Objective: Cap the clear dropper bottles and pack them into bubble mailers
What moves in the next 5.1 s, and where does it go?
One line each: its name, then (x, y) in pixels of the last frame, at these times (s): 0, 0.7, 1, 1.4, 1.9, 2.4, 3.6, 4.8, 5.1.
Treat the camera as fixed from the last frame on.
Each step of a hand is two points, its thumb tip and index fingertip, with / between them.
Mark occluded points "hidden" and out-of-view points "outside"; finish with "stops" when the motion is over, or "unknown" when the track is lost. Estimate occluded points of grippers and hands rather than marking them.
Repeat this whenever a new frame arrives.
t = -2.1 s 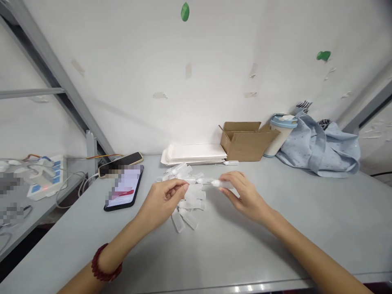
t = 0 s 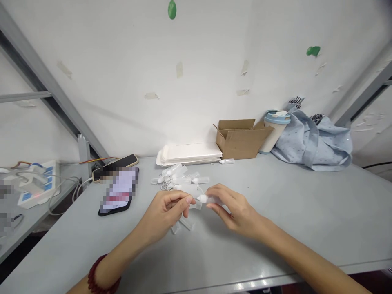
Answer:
clear dropper bottle: (208, 199) (206, 203) (206, 204) (209, 198) (206, 204) (202, 192) hidden hidden hidden
clear dropper bottle: (227, 162) (227, 162) (227, 162) (227, 162) (227, 162) (227, 162) (228, 171) (212, 192) (211, 196)
left hand: (190, 198)/(192, 213) (194, 204)/(195, 220) (195, 205)/(197, 221) (188, 193)/(190, 213) (195, 203)/(193, 213) (187, 190)/(185, 199) (173, 180)/(174, 176) (191, 199)/(194, 205) (194, 202)/(199, 206)
right hand: (212, 204)/(204, 199) (212, 208)/(205, 206) (211, 208)/(205, 208) (210, 205)/(205, 200) (209, 209)/(204, 205) (210, 195)/(206, 186) (228, 171)/(226, 171) (214, 196)/(208, 191) (212, 199)/(206, 194)

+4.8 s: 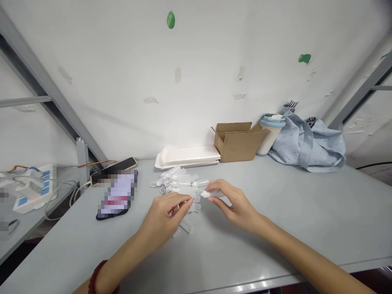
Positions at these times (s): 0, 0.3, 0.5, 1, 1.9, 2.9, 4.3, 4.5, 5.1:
clear dropper bottle: (210, 194) (210, 198) (210, 197) (212, 197) (205, 208) (196, 185) hidden hidden hidden
white bubble mailer: (189, 154) (189, 154) (189, 154) (189, 154) (189, 154) (189, 154) (208, 194) (214, 199) (216, 199)
left hand: (190, 201)/(193, 207) (193, 204)/(198, 208) (192, 203)/(197, 208) (193, 202)/(197, 209) (195, 211)/(194, 227) (170, 184)/(170, 193) (182, 198)/(181, 203) (193, 207)/(187, 214) (194, 198)/(187, 215)
right hand: (212, 198)/(206, 193) (211, 201)/(205, 196) (211, 201)/(205, 195) (212, 202)/(206, 196) (212, 211)/(201, 212) (201, 201)/(197, 183) (210, 214)/(201, 181) (212, 222)/(202, 181) (213, 207)/(203, 194)

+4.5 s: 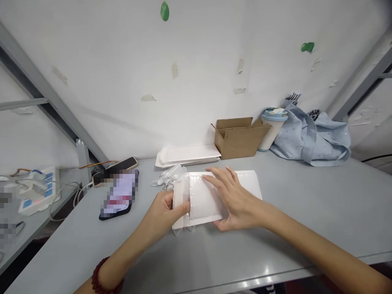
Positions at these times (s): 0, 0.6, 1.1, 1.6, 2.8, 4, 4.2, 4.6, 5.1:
white bubble mailer: (216, 197) (218, 197) (228, 179) (235, 176) (233, 179) (230, 181) (229, 182) (230, 187) (233, 174)
clear dropper bottle: hidden hidden hidden hidden (172, 177) (174, 201) (180, 198) hidden hidden
left hand: (194, 206)/(189, 213) (195, 196)/(188, 214) (167, 178)/(170, 177) (166, 179)/(171, 169) (169, 184)/(174, 176) (180, 198)/(189, 197) (185, 198)/(194, 191) (201, 214)/(207, 202) (161, 179)/(164, 174)
right hand: (214, 220)/(202, 179) (214, 205)/(204, 193) (224, 184)/(216, 177) (225, 181)/(217, 172) (222, 184)/(215, 174) (222, 188)/(213, 177) (221, 190)/(211, 180) (220, 195)/(208, 185) (227, 180)/(219, 168)

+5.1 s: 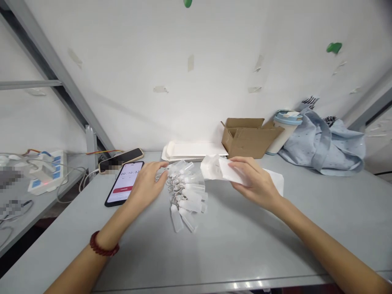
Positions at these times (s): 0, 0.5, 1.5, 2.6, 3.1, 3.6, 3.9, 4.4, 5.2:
white bubble mailer: (242, 174) (241, 180) (246, 169) (237, 185) (237, 192) (230, 200) (227, 205) (220, 207) (222, 212)
clear dropper bottle: (175, 168) (176, 166) (186, 171) (197, 188) (207, 198) hidden hidden hidden hidden
left hand: (168, 172)/(170, 167) (175, 171)/(175, 167) (182, 177)/(180, 173) (191, 188)/(193, 197) (200, 198)/(207, 197) (204, 203)/(200, 208) (203, 218)/(203, 212) (202, 206)/(199, 203) (200, 203)/(192, 206)
right hand: (235, 180)/(229, 167) (232, 186)/(225, 173) (253, 174)/(241, 161) (233, 195)/(220, 181) (228, 201)/(216, 186) (226, 210)/(214, 194) (220, 220)/(208, 201) (218, 205)/(205, 194) (217, 214)/(202, 203)

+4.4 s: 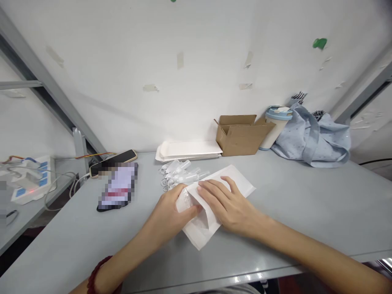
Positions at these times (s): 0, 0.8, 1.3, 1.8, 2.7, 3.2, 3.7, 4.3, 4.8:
white bubble mailer: (214, 204) (220, 211) hidden hidden (267, 170) (265, 165) (258, 163) stops
white bubble mailer: (190, 149) (190, 149) (190, 149) (190, 149) (190, 149) (190, 149) (196, 147) (202, 147) (224, 163)
left hand: (197, 205)/(194, 202) (194, 201)/(186, 205) (200, 211)/(204, 197) (211, 175)/(215, 177) (207, 175)/(207, 174) (199, 160)/(198, 155) (192, 155)/(190, 150) (193, 151)/(191, 153) (207, 164)/(204, 164)
right hand: (212, 203)/(199, 192) (211, 211)/(197, 201) (221, 194)/(206, 190) (234, 173)/(231, 161) (245, 182)/(233, 172) (247, 177)/(236, 178) (243, 173)/(233, 175) (228, 175)/(229, 164) (238, 168)/(226, 156)

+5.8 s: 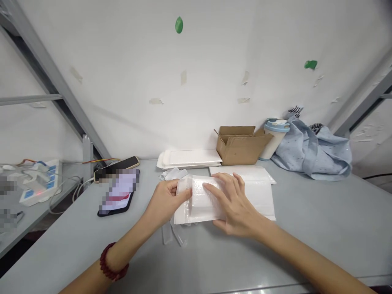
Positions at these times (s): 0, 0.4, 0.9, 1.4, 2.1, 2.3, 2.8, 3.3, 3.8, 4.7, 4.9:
white bubble mailer: (224, 198) (223, 190) (236, 180) (234, 184) (227, 189) (228, 189) (232, 184) (231, 185) (231, 187) (231, 185) (232, 184)
clear dropper bottle: hidden hidden (190, 204) (191, 197) (186, 176) (191, 177) hidden hidden hidden hidden hidden
clear dropper bottle: hidden hidden hidden hidden hidden hidden (181, 221) (179, 175) (188, 177) hidden hidden
clear dropper bottle: hidden hidden hidden hidden hidden hidden hidden hidden hidden (197, 199) (194, 190)
left hand: (193, 191)/(190, 196) (184, 179)/(180, 186) (180, 208)/(190, 206) (182, 201)/(188, 192) (184, 179)/(175, 176) (183, 177)/(183, 182) (179, 216)/(188, 212) (176, 179)/(172, 170) (180, 175)/(176, 179) (195, 204)/(194, 199) (191, 192)/(190, 192)
right hand: (217, 214)/(205, 185) (222, 198)/(214, 182) (228, 183)/(222, 169) (225, 190)/(218, 175) (221, 197)/(215, 179) (222, 197)/(215, 179) (222, 191)/(219, 175) (223, 191)/(218, 175) (223, 194)/(217, 178) (223, 189)/(220, 174) (223, 189)/(220, 173)

